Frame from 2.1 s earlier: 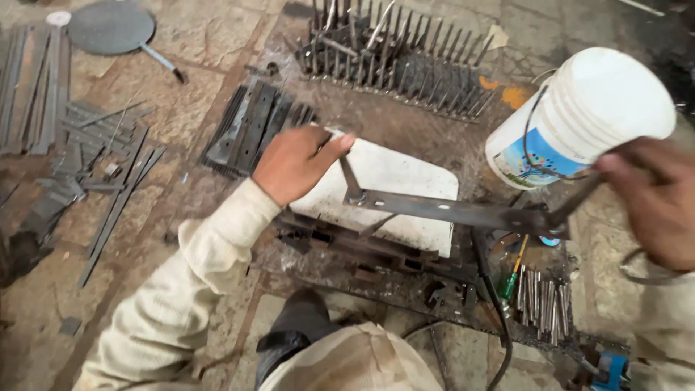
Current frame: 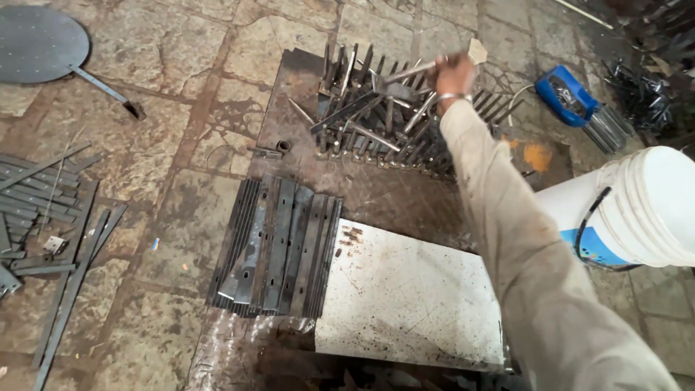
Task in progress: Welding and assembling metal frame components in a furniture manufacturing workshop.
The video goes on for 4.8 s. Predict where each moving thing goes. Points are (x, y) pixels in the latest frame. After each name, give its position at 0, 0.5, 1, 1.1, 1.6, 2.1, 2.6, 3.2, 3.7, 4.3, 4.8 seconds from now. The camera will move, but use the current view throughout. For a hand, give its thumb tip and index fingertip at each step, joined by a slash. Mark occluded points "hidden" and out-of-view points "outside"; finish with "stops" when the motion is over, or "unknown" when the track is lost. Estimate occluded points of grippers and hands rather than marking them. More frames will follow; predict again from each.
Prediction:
flat steel bracket with two welded rods: (356, 108) (385, 105) stops
flat steel bar with three slots: (278, 244) (278, 244) (278, 244) (278, 244) (278, 244) (278, 244) (287, 229) (406, 350) outside outside outside
right hand: (444, 54)/(447, 58) (434, 194)/(437, 166) outside/(541, 384) outside outside outside outside outside outside (526, 374)/(503, 369) outside/(497, 379)

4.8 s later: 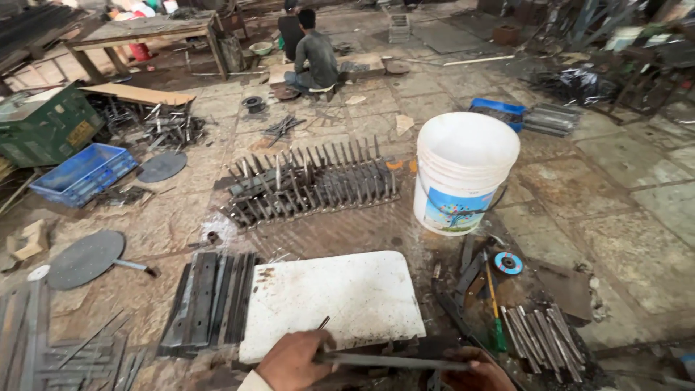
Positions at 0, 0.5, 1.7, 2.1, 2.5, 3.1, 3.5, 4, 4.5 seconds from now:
flat steel bar with three slots: (393, 362) (388, 356) (380, 356) (346, 318) (327, 301) (339, 327) (357, 346) (356, 341) (353, 330)
left hand: (333, 367)/(329, 349) (321, 367)/(325, 345) (298, 341)/(310, 343) (283, 316)/(277, 336) (278, 324)/(277, 331) (312, 379)/(306, 390) outside outside outside
right hand: (474, 358)/(459, 351) (476, 360)/(472, 337) (482, 359)/(473, 354) (468, 323)/(455, 319) (438, 300)/(431, 301) (433, 360)/(436, 363) (440, 388)/(446, 385) (443, 390)/(446, 389) (440, 379)/(442, 376)

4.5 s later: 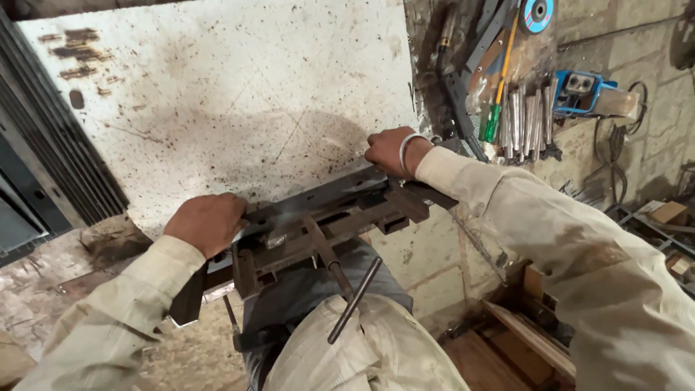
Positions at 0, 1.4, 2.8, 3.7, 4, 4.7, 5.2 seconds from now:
flat steel bar with three slots: (312, 200) (330, 187) (303, 188) (308, 181) (313, 182) stops
clamp screw with metal T-handle: (354, 300) (354, 300) (354, 300) (354, 300) (354, 300) (329, 259) (337, 247)
left hand: (245, 225)/(240, 217) (282, 212)/(276, 204) (274, 190)/(283, 186) (284, 188)/(286, 185) (287, 189)/(293, 185) (286, 187)/(287, 182) (286, 188)/(288, 181)
right hand: (379, 170)/(378, 164) (383, 166)/(380, 157) (296, 236)/(321, 215) (291, 234)/(306, 219) (357, 281)/(382, 246) (327, 291)/(317, 261) (339, 237)/(361, 209)

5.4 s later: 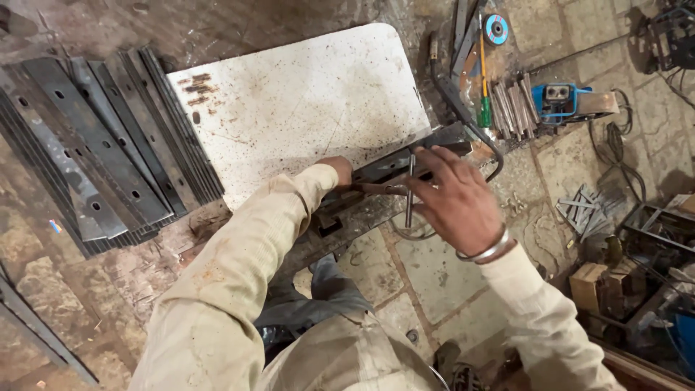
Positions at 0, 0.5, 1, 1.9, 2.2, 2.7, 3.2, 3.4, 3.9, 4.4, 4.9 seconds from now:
flat steel bar with three slots: (367, 173) (359, 172) (351, 182) hidden hidden hidden (492, 199) (492, 199) (492, 199) (492, 199) hidden
clamp screw with metal T-handle: (409, 190) (403, 193) (382, 188) (357, 144) (366, 150) hidden hidden hidden (434, 201) stops
left hand: (345, 186)/(344, 180) (344, 188)/(341, 182) (337, 188)/(329, 182) (361, 160)/(356, 129) (349, 168)/(370, 140) (427, 192)/(401, 187) (459, 238)/(432, 208) (436, 219)/(466, 139) (650, 242)/(599, 125) outside/(443, 286) (422, 316)/(383, 263)
right hand: (409, 195)/(410, 166) (412, 190)/(410, 172) (378, 195)/(404, 203) (406, 214)/(408, 197) (404, 225)/(403, 212) (425, 237)/(425, 223) (438, 226)/(434, 205) (520, 192)/(488, 164) (548, 162)/(478, 136) (656, 162)/(585, 175) (524, 174)/(459, 174)

